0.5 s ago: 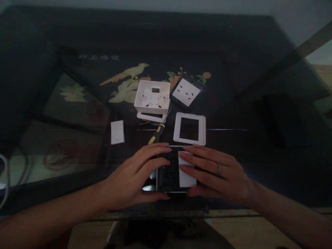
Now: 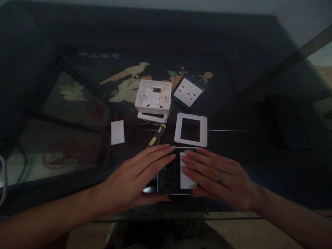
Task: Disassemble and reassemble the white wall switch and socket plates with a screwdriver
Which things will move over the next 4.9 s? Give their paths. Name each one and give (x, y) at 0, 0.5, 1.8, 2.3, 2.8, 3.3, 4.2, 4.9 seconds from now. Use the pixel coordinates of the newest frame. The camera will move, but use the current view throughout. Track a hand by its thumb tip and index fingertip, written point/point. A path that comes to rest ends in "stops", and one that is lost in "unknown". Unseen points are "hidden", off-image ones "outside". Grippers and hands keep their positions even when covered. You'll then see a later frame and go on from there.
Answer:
white switch rocker: (118, 132) (118, 132) (118, 132) (117, 132) (120, 129) (134, 132) (168, 170) (170, 169)
left hand: (167, 197)/(176, 158) (167, 195)/(178, 158) (169, 194)/(179, 160) (123, 137)/(121, 123) (121, 139)/(122, 123) (135, 149)/(139, 125) (169, 185)/(181, 161) (170, 185)/(180, 161)
right hand: (192, 190)/(183, 172) (192, 192)/(182, 172) (194, 187)/(181, 176) (192, 193)/(183, 175) (188, 204)/(179, 157) (186, 188)/(179, 152) (184, 189)/(178, 151) (184, 189)/(178, 152)

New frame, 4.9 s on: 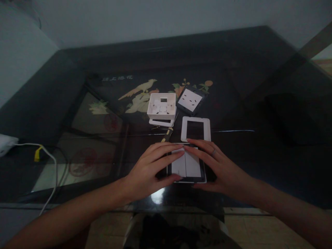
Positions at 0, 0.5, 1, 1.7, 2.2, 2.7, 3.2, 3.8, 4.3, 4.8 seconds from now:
white open mounting box: (162, 106) (162, 106) (162, 106) (162, 106) (162, 106) (162, 106) (162, 106) (161, 105) (153, 103) (136, 103)
left hand: (179, 176)/(186, 155) (175, 185)/(184, 168) (173, 181)/(184, 169) (173, 182)/(185, 169) (174, 174)/(182, 157) (174, 175)/(184, 158) (163, 155)/(173, 146) (144, 120)/(150, 116) (150, 114)/(150, 114) (136, 112)/(135, 113)
right hand: (192, 183)/(184, 148) (193, 183)/(185, 148) (193, 183)/(185, 149) (193, 185)/(185, 148) (195, 176)/(187, 145) (196, 176)/(189, 147) (209, 128)/(202, 120) (201, 142)/(195, 124) (203, 142)/(199, 120) (204, 143)/(201, 118)

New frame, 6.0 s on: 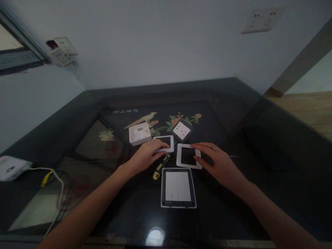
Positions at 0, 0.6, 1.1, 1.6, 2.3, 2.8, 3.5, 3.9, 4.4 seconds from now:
white square cover frame: (164, 144) (179, 174) (177, 162) (179, 178) (177, 186) stops
left hand: (166, 152)/(168, 150) (167, 190)/(178, 189) (168, 180)/(165, 148) (168, 201)/(169, 158) (166, 209)/(174, 168) (166, 210)/(174, 168) (167, 212)/(173, 169) (169, 215)/(174, 169) (168, 210)/(173, 168)
right hand: (197, 156)/(191, 147) (187, 164)/(182, 150) (189, 163)/(188, 142) (192, 203)/(179, 161) (192, 207)/(179, 168) (191, 208)/(180, 168) (191, 213)/(179, 168) (188, 216)/(178, 169) (189, 212)/(179, 166)

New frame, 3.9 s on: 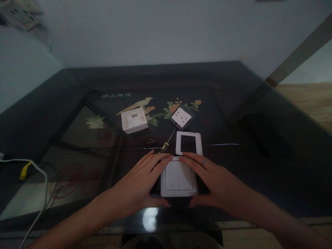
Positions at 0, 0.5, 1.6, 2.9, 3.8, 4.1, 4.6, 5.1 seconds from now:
black switch base in white box: (179, 179) (179, 181) (223, 120) (222, 114) stops
white switch rocker: (185, 176) (185, 177) (229, 115) (228, 110) stops
white switch rocker: (172, 176) (172, 177) (218, 115) (218, 110) stops
white square cover frame: (179, 176) (179, 176) (223, 116) (223, 111) stops
white open mounting box: (134, 120) (134, 120) (134, 120) (134, 120) (138, 120) (146, 123) (166, 146) (174, 157)
left hand: (169, 205)/(175, 158) (168, 199)/(173, 157) (214, 128)/(214, 110) (141, 102)/(143, 97) (136, 132)/(125, 107) (144, 139)/(130, 107) (160, 166)/(151, 123) (163, 180)/(165, 138)
right hand: (189, 203)/(179, 158) (190, 200)/(179, 155) (241, 108)/(224, 113) (239, 119)/(235, 108) (172, 165)/(162, 160) (167, 167)/(158, 155) (178, 167)/(181, 122) (187, 174)/(182, 134)

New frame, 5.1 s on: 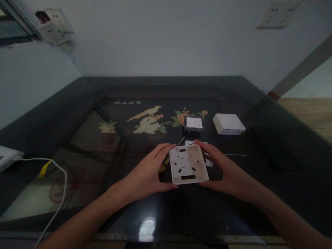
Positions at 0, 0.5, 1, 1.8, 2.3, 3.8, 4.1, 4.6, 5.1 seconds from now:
white open mounting box: (188, 165) (191, 187) (192, 191) stops
five-hole socket module: (194, 123) (194, 123) (194, 123) (191, 121) (193, 159) (191, 187) stops
left hand: (176, 187)/(179, 145) (179, 215)/(185, 170) (177, 162)/(179, 147) (184, 122)/(183, 119) (184, 179)/(183, 140) (178, 206)/(185, 170) (179, 208)/(185, 170) stops
right hand: (200, 182)/(195, 143) (204, 210)/(197, 164) (216, 162)/(209, 141) (198, 115)/(195, 114) (203, 159)/(198, 139) (206, 207)/(191, 175) (205, 207)/(190, 174) (204, 208)/(192, 171) (206, 207)/(192, 172)

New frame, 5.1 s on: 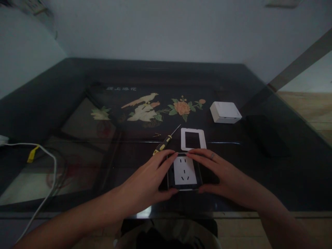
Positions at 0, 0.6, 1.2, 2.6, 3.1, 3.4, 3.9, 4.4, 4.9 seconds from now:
small metal screw: (158, 134) (158, 130) (157, 127) (197, 164) (196, 165) stops
left hand: (174, 189)/(180, 156) (178, 172)/(183, 166) (152, 131)/(156, 128) (180, 186)/(190, 162) (180, 186)/(190, 160) (182, 187)/(191, 159) (183, 189)/(192, 159) (182, 188)/(191, 160) (181, 186)/(191, 159)
right hand: (198, 188)/(186, 157) (160, 133)/(159, 131) (161, 130)/(160, 129) (203, 167)/(199, 166) (200, 169)/(195, 169) (200, 171)/(195, 169) (199, 170)/(196, 171) stops

